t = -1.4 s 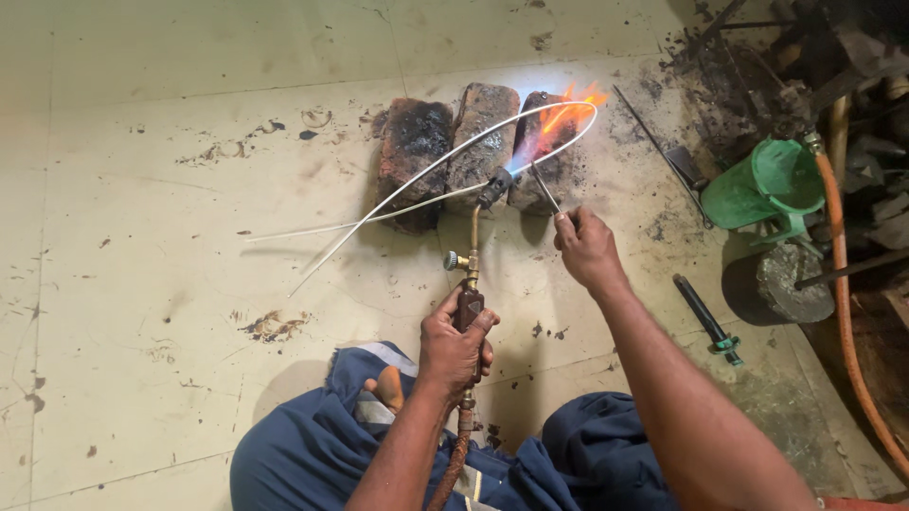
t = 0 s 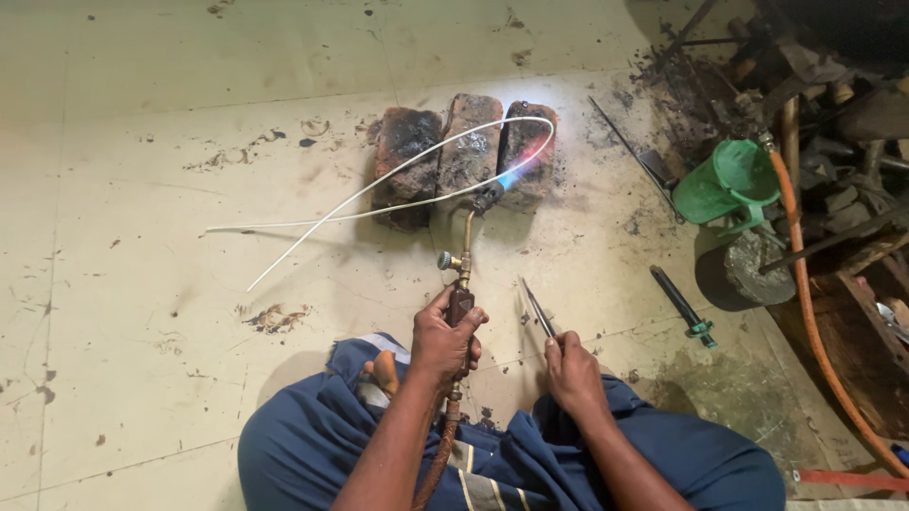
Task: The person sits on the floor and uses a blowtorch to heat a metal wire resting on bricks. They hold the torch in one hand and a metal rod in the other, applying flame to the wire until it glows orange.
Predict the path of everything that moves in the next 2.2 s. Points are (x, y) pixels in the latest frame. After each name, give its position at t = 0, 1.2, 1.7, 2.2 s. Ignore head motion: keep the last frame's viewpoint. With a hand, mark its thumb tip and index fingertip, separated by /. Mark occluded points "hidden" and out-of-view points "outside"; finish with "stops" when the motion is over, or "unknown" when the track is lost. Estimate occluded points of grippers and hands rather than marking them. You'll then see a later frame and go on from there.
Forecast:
metal tweezers: (540, 314) (552, 191) (553, 176) (557, 203)
looped silver wire: (419, 155) (419, 155) (407, 158) (499, 122)
right hand: (551, 340)/(558, 343) (568, 208)/(570, 214) (575, 190)/(565, 198) (559, 225)/(552, 223)

